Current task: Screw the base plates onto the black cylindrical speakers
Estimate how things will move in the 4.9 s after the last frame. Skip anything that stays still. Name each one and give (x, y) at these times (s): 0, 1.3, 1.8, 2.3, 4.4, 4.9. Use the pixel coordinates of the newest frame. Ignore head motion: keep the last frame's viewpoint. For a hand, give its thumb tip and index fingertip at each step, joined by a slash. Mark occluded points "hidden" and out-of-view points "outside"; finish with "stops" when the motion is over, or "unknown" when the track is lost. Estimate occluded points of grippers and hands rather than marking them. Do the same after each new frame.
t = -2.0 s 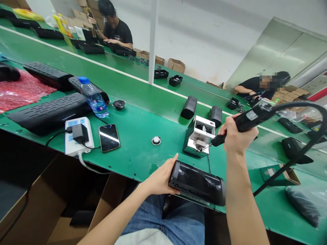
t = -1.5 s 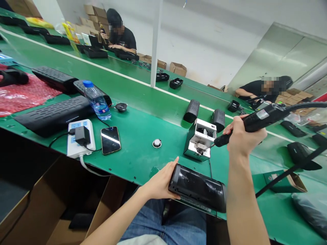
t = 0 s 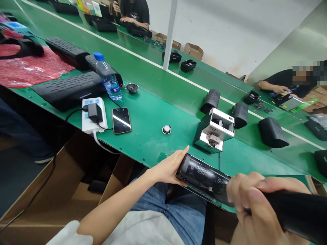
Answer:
black corded electric screwdriver: (278, 210) hidden (322, 224) outside (296, 218) outside
left hand: (188, 190)/(189, 145) (183, 184)/(188, 146) (184, 186)/(188, 145) (181, 185)/(188, 146) unknown

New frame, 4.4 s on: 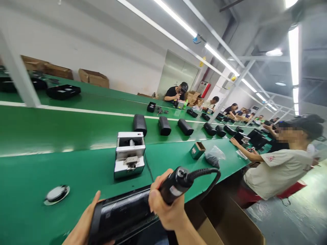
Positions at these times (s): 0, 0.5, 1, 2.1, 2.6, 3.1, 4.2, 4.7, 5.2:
black cylindrical speaker: hidden (137, 203) (136, 206) (137, 206) (137, 205) (135, 206) (135, 208) (135, 213) (135, 214)
black corded electric screwdriver: (171, 189) (184, 189) hidden (155, 131) (152, 131) hidden (189, 185) (191, 180) (193, 175)
right hand: (153, 188)/(158, 188) (162, 190)/(167, 188) unknown

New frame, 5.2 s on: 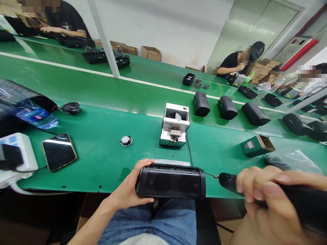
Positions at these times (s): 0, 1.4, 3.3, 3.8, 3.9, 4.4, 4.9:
black corded electric screwdriver: (278, 196) hidden (257, 145) (241, 146) (239, 146) (246, 141) (246, 145)
left hand: (155, 198)/(152, 164) (156, 194)/(150, 154) (154, 191)/(153, 157) (156, 194)/(153, 159) stops

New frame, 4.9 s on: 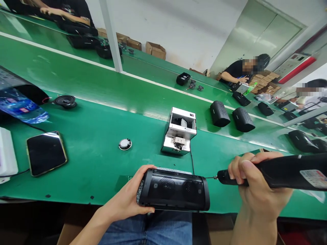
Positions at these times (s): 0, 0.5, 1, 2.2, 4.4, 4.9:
black cylindrical speaker: (174, 191) (173, 193) (174, 193) (174, 195) (135, 102) (155, 95)
black corded electric screwdriver: (273, 173) (281, 174) hidden hidden (245, 204) (241, 200)
left hand: (156, 209)/(154, 168) (154, 208)/(154, 168) (154, 209)/(155, 169) (157, 217)/(156, 170) (123, 100)/(127, 107) (155, 99)/(148, 94)

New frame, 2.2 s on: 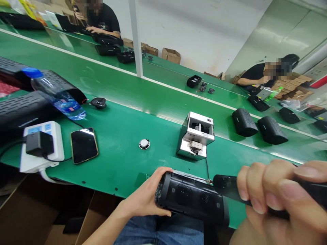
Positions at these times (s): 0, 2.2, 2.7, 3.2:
black cylindrical speaker: (193, 199) (158, 106) (174, 99) (176, 101)
black corded electric screwdriver: hidden (269, 223) (263, 218) (257, 213)
left hand: (173, 218)/(172, 171) (147, 103)/(149, 109) (172, 102)/(166, 97) (150, 151)/(146, 144)

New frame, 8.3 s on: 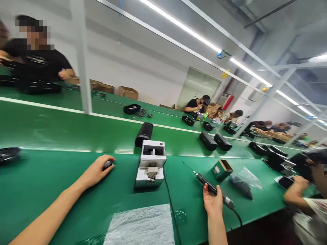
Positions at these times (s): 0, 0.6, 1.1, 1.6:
black corded electric screwdriver: hidden (220, 198) (224, 213) (224, 213)

